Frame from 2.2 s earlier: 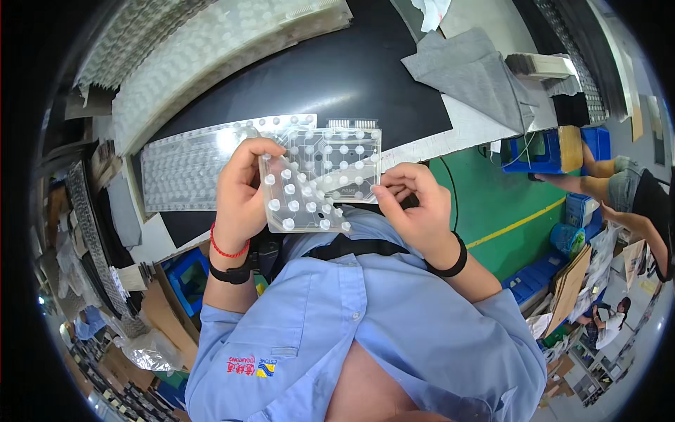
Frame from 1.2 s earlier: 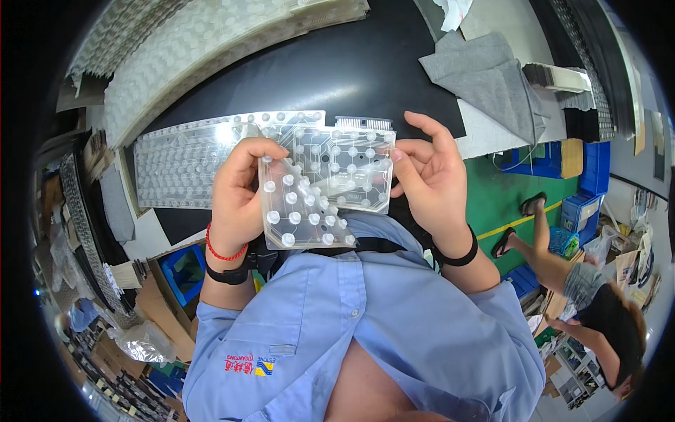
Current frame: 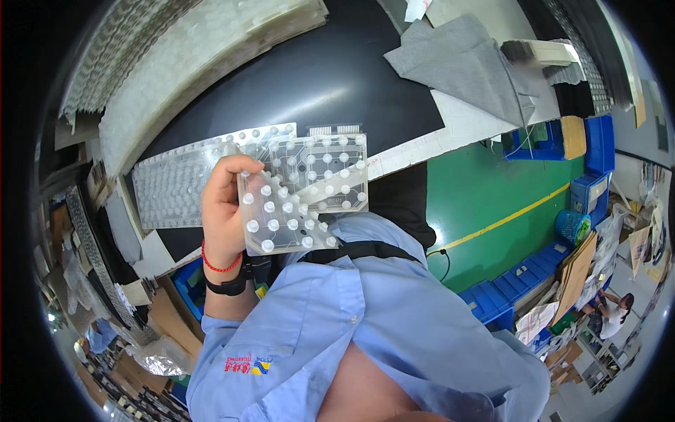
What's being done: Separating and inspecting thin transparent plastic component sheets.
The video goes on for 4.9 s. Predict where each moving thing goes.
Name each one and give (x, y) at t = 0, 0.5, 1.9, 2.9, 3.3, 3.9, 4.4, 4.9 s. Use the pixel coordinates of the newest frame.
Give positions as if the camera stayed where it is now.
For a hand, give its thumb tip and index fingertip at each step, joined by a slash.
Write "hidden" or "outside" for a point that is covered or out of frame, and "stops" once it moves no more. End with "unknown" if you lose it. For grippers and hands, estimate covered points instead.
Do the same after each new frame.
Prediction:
transparent keyboard membrane sheet: (258, 177) (258, 176) (256, 173) (293, 178) (285, 177) (281, 180) (281, 180) (289, 167)
left hand: (261, 182)/(259, 168) (262, 180)/(257, 168) (260, 184)/(250, 136) (127, 225)/(118, 211) (153, 220)/(131, 198) (263, 214)/(252, 171) (265, 212)/(254, 172) (191, 215)/(175, 168)
right hand: (438, 258)/(437, 255) (430, 285)/(429, 283) (383, 198)/(374, 177) (439, 131)/(432, 113) (387, 160)/(408, 111) (400, 179)/(390, 177) (392, 172)/(399, 164) (386, 155)/(382, 115)

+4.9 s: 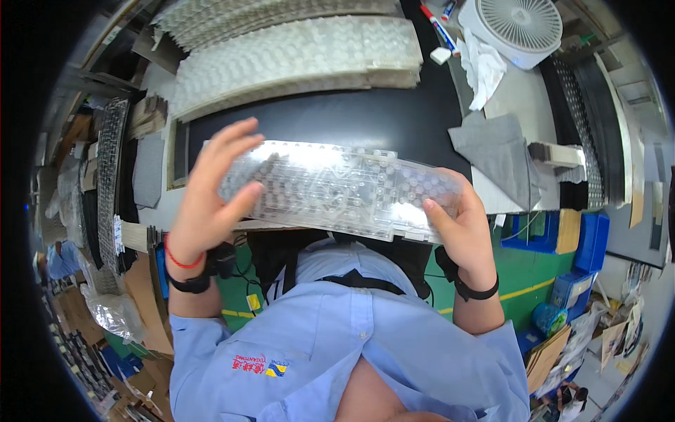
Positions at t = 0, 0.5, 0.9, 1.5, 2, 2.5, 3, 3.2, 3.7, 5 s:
transparent keyboard membrane sheet: (332, 190) (339, 157) (331, 153) (343, 135) stops
transparent keyboard membrane sheet: (295, 55) (297, 54) (307, 55) (326, 190) (327, 192) (327, 191) (322, 191) (325, 191) (323, 194) (334, 182)
left hand: (253, 188)/(260, 141) (236, 95)/(252, 59) (216, 101)/(232, 83) (237, 162)/(249, 130) (315, 218)/(315, 154) (317, 215)/(313, 150) unknown
right hand: (426, 203)/(431, 173) (442, 170)/(444, 144) (432, 176)/(482, 133) (412, 197)/(421, 169) (412, 210)/(428, 180) (423, 218)/(418, 208) (419, 221)/(414, 210) (412, 228)/(406, 216) (425, 231)/(415, 211) (432, 206)/(430, 198)

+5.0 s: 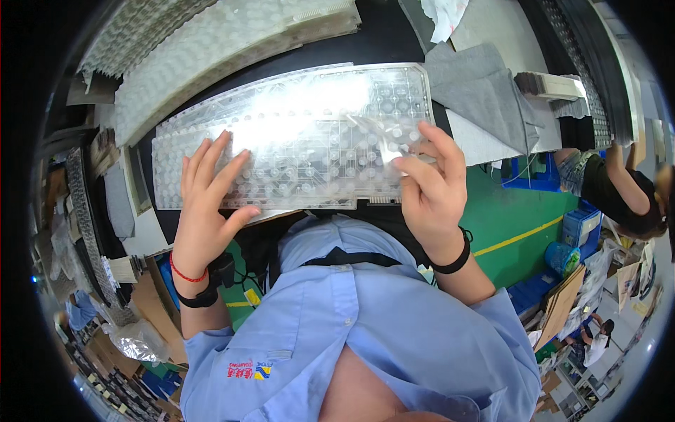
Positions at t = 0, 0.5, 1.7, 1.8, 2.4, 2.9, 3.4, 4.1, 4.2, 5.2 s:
transparent keyboard membrane sheet: (287, 161) (284, 161) (287, 169) (286, 168) (289, 164) (283, 119) (277, 101) stops
transparent keyboard membrane sheet: (221, 39) (221, 39) (221, 39) (221, 39) (221, 39) (221, 39) (221, 39) (277, 160) stops
left hand: (246, 205)/(238, 154) (260, 212)/(244, 153) (261, 215)/(244, 156) (261, 216)/(244, 156) (262, 212)/(246, 155) (206, 192)/(177, 156) (170, 125)/(153, 83) (201, 207)/(210, 191) (201, 209)/(210, 192) (193, 214)/(204, 194)
right hand: (405, 167)/(399, 158) (380, 205)/(372, 197) (407, 199)/(395, 197) (405, 204)/(393, 203) (411, 166)/(430, 112) (409, 131)/(451, 67) (369, 152)/(402, 80) (406, 149)/(430, 103) (403, 151)/(427, 103) (385, 186)/(383, 181)

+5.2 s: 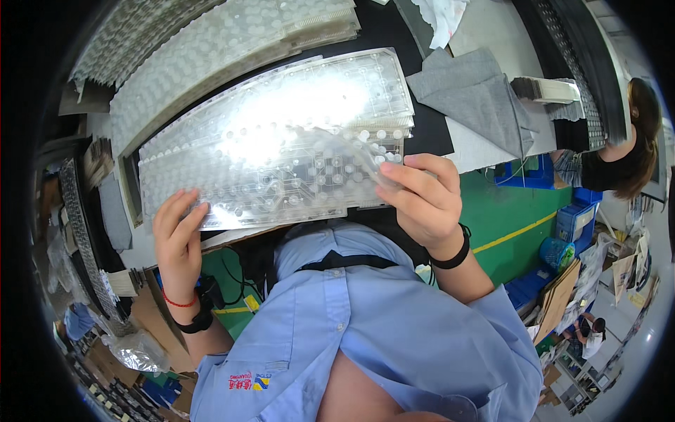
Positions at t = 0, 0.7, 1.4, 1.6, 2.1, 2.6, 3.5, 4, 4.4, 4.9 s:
transparent keyboard membrane sheet: (274, 174) (254, 190) (268, 187) (272, 186) (269, 184) (246, 134) (250, 107) stops
transparent keyboard membrane sheet: (221, 50) (221, 50) (221, 50) (221, 50) (221, 50) (221, 50) (217, 47) (275, 163) (276, 172) (278, 172)
left hand: (191, 226)/(202, 206) (132, 236)/(141, 210) (213, 209)/(210, 160) (218, 209)/(214, 161) (224, 205)/(214, 159) (190, 205)/(144, 175) (149, 137)/(151, 121) (196, 225)/(204, 212) (199, 225)/(204, 213) (187, 224)/(192, 212)
right hand: (387, 194)/(385, 189) (365, 222)/(368, 198) (391, 164)/(399, 137) (379, 189)/(392, 149) (378, 197)/(407, 132) (376, 133)/(424, 64) (386, 147)/(422, 93) (414, 157)/(430, 114) (400, 174)/(419, 135) (375, 218)/(413, 167)

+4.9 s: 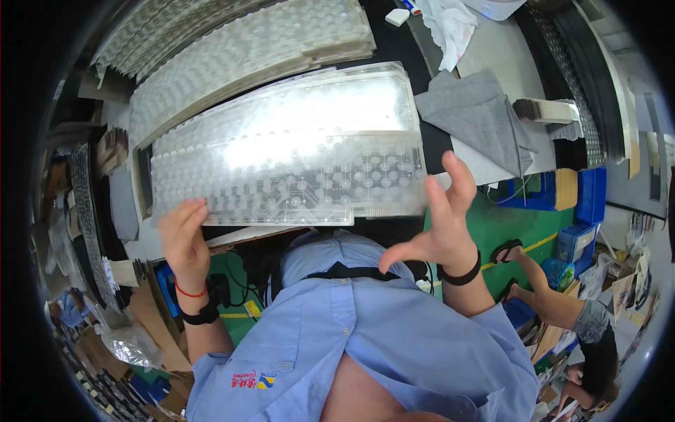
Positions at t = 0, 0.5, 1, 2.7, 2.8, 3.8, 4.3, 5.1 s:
transparent keyboard membrane sheet: (290, 179) (280, 163) (283, 163) (268, 136) (267, 135) (274, 132) (276, 139) (283, 117)
left hand: (197, 221)/(204, 209) (144, 168)/(148, 135) (226, 201)/(216, 150) (180, 199)/(150, 165) (179, 198)/(151, 166) (177, 196)/(151, 169) (167, 202)/(144, 178) (169, 207)/(135, 185)
right hand: (381, 226)/(419, 178) (407, 156)/(410, 137) (392, 159)/(412, 119) (384, 140)/(411, 95) (384, 139)/(411, 95) (392, 154)/(376, 136) (360, 190)/(349, 179) (361, 182)/(385, 135)

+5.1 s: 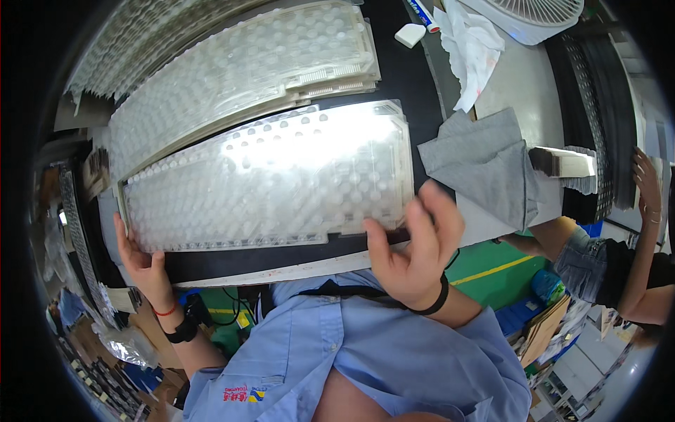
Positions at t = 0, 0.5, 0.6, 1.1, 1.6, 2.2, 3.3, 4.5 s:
transparent keyboard membrane sheet: (264, 181) (256, 174) (251, 175) (256, 130) stops
transparent keyboard membrane sheet: (237, 72) (237, 72) (237, 72) (223, 72) (241, 115) (267, 183) stops
left hand: (158, 242)/(122, 218) (178, 242)/(137, 210) (173, 246)/(134, 210) (152, 157)/(153, 131) (156, 199)/(163, 183) (198, 252)/(193, 232) (195, 249)/(196, 227) (184, 246)/(185, 230)
right hand: (352, 242)/(381, 209) (344, 224)/(401, 135) (352, 213)/(408, 130) (359, 211)/(412, 147) (394, 202)/(423, 166) (393, 194)/(421, 153) (385, 206)/(395, 169) (386, 235)/(379, 212)

